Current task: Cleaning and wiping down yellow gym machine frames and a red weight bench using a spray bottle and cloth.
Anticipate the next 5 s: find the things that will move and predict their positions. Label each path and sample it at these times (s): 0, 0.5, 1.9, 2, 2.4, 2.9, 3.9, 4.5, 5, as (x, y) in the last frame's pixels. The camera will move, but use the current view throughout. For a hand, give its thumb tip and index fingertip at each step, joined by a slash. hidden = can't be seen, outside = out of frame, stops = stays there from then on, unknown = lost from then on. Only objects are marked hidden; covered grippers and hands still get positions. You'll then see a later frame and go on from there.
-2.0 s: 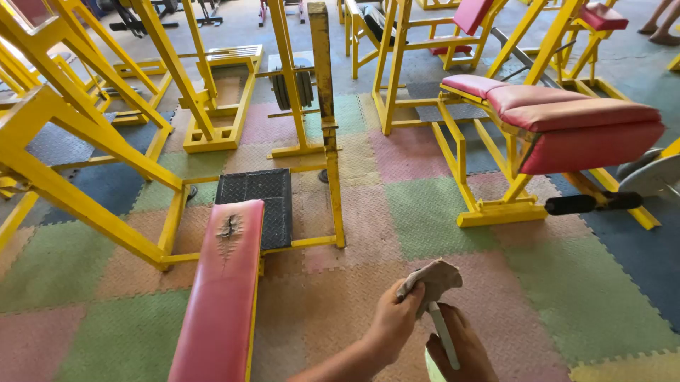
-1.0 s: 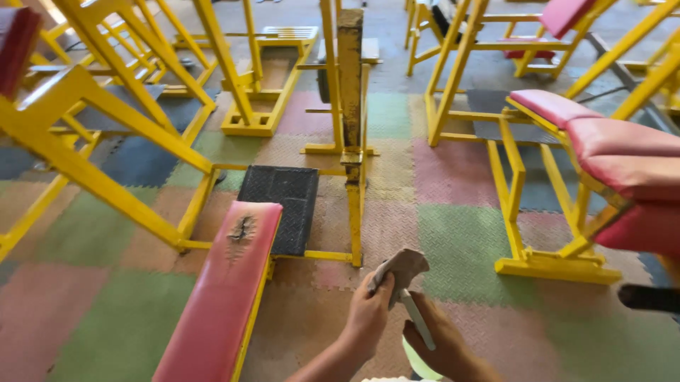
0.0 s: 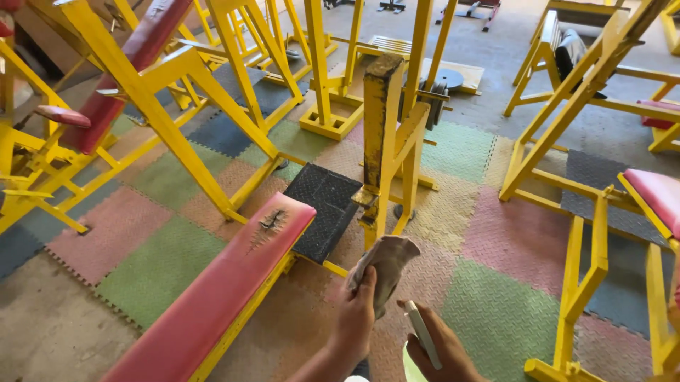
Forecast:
grey cloth with blue pad: (385, 267) (348, 193) (373, 162) (373, 163) (378, 91) (376, 150) (364, 97) (358, 117) (361, 71)
pale green spray bottle: (421, 348) (412, 278) (412, 188) (415, 185) (417, 181) (420, 185) stops
left hand: (372, 269)/(380, 259) (340, 200)/(347, 198) (372, 165)/(379, 163) (370, 167)/(377, 172) (398, 111)/(381, 83) (391, 169)/(380, 147) (380, 105)/(352, 84) (362, 109)/(361, 99) (401, 84)/(392, 53)
right hand: (412, 340)/(406, 301) (402, 267)/(400, 242) (407, 183)/(401, 158) (410, 179)/(405, 154) (413, 174)/(409, 151) (415, 179)/(409, 159) (413, 183)/(407, 160) (411, 183)/(405, 159) (415, 183)/(412, 161)

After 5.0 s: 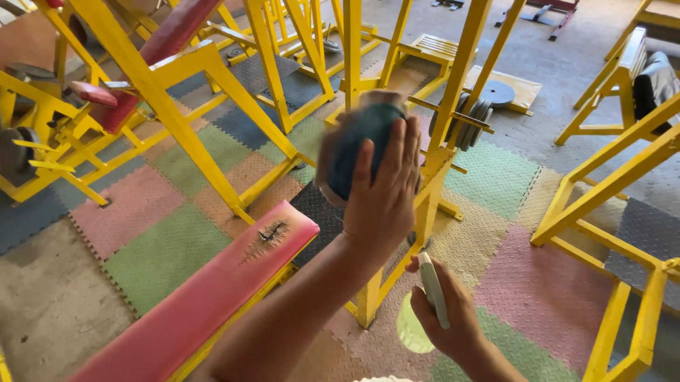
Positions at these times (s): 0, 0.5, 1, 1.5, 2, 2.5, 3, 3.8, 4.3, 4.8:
grey cloth with blue pad: (361, 146) (385, 235) (371, 147) (420, 122) (372, 141) (368, 227) (368, 237) (359, 262) (373, 269) (370, 264)
pale green spray bottle: (423, 306) (426, 309) (421, 314) (420, 317) (425, 320) (425, 325) (421, 335) (444, 348) (466, 359) (443, 335)
left hand: (415, 172)/(408, 129) (386, 256)/(398, 231) (415, 173)/(415, 129) (454, 124)/(442, 127) (401, 171)/(394, 132) (391, 249)/(366, 222) (375, 264)/(365, 228) (388, 268)/(373, 245) (376, 275)/(368, 268) (374, 264)/(364, 252)
right hand: (417, 292)/(417, 263) (420, 296)/(418, 269) (416, 302)/(415, 270) (413, 303)/(413, 269) (421, 306)/(421, 275) (418, 312)/(417, 279) (412, 321)/(408, 287) (436, 333)/(428, 302) (452, 347)/(441, 313) (433, 326)/(423, 290)

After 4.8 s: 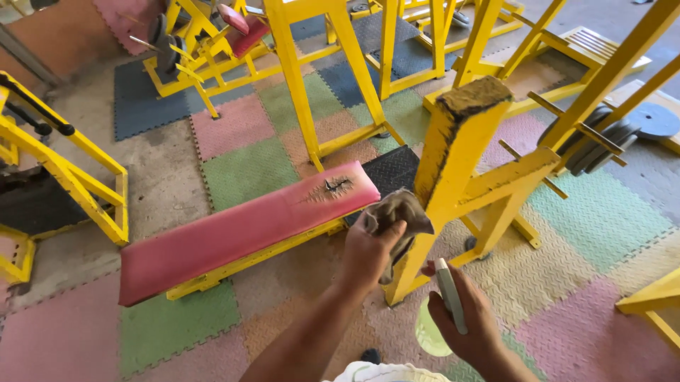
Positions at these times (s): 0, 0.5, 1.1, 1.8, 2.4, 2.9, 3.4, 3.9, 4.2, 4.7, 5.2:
grey cloth with blue pad: (398, 223) (400, 209) (429, 206) (443, 192) (461, 168) (444, 196) (432, 217) (477, 194) (505, 179) (508, 183) (469, 172)
pale green spray bottle: (440, 310) (427, 291) (455, 277) (508, 258) (519, 254) (518, 260) (519, 257) (553, 259) (567, 265) (552, 260) (531, 261)
left hand: (402, 223)/(397, 211) (404, 219)/(398, 210) (448, 220)/(432, 196) (470, 208)/(476, 179) (475, 179)/(485, 145) (460, 204)/(463, 176) (455, 217)/(438, 195) (504, 207)/(496, 177) (529, 195)/(531, 165) (525, 200)/(536, 167) (479, 178)/(472, 182)
right hand: (435, 299)/(438, 263) (423, 282)/(420, 247) (444, 263)/(443, 229) (496, 247)/(487, 216) (504, 244)/(496, 217) (504, 250)/(490, 228) (507, 246)/(492, 225) (540, 245)/(535, 219) (555, 249)/(556, 221) (540, 247)/(537, 218) (516, 249)/(512, 220)

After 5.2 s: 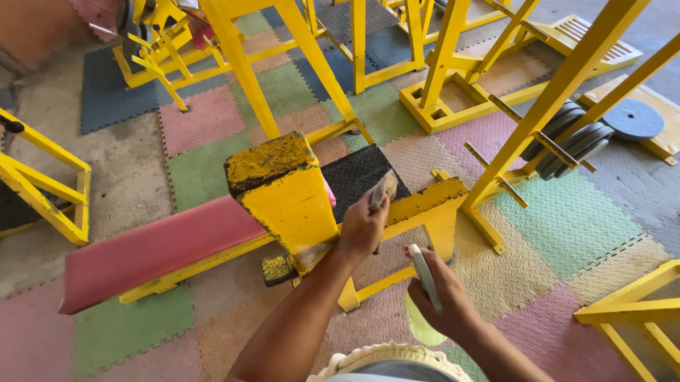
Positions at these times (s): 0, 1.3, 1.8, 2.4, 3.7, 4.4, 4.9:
grey cloth with blue pad: (382, 193) (418, 207) (423, 196) (368, 216) (418, 221) (349, 234) (407, 228)
pale green spray bottle: (424, 297) (455, 298) (459, 287) (435, 260) (479, 301) (444, 299) (477, 321)
left hand: (389, 200)/(388, 203) (442, 211)/(443, 178) (440, 207)/(437, 165) (382, 225)/(376, 194) (431, 227)/(447, 208) (365, 257)/(385, 232) (412, 245)/(430, 227)
right hand: (413, 282)/(411, 252) (456, 278)/(464, 248) (454, 265)/(465, 234) (436, 250)/(431, 223) (474, 290)/(477, 263) (435, 293)/(429, 262) (470, 312)/(470, 281)

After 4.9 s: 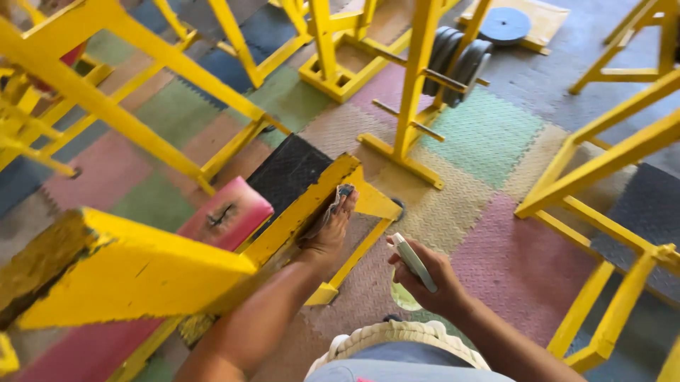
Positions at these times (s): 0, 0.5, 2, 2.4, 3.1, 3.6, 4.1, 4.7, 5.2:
grey cloth with blue pad: (331, 210) (342, 196) (303, 195) (329, 229) (369, 211) (365, 211) (365, 212) (391, 214) (354, 204)
pale green spray bottle: (409, 275) (411, 275) (387, 271) (381, 271) (393, 257) (389, 255) (369, 253) (349, 276) (347, 273)
left hand: (343, 224)/(352, 200) (360, 213)/(369, 188) (311, 202)/(294, 184) (333, 242)/(325, 211) (347, 251)/(333, 222) (413, 296)/(371, 226) (388, 280)/(353, 223) (366, 284)/(350, 245) (356, 280)/(345, 245)
right hand: (401, 270)/(391, 241) (403, 266)/(395, 240) (376, 270)/(364, 244) (375, 273)/(356, 242) (384, 242)/(381, 221) (377, 251)/(378, 218) (379, 293)/(370, 230) (399, 219)/(403, 202) (349, 215)/(347, 200)

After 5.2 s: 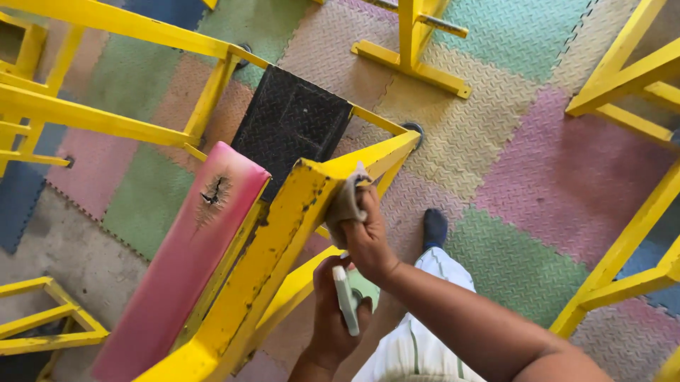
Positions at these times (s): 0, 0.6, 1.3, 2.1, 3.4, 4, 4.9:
grey cloth with blue pad: (347, 204) (388, 176) (386, 170) (358, 157) (341, 168) (347, 145) (382, 169)
pale green spray bottle: (354, 295) (368, 268) (370, 257) (384, 230) (381, 232) (382, 226) (397, 225)
left hand: (366, 299)/(346, 260) (381, 273)/(365, 234) (381, 262)/(364, 226) (395, 238)/(381, 206) (394, 235)/(373, 205) (393, 228)/(373, 197) (394, 211)/(378, 201)
right hand: (344, 219)/(337, 203) (392, 182)/(386, 169) (384, 170)/(392, 160) (376, 172)/(363, 164) (360, 193)/(345, 183) (366, 172)/(352, 161) (397, 175)/(390, 174)

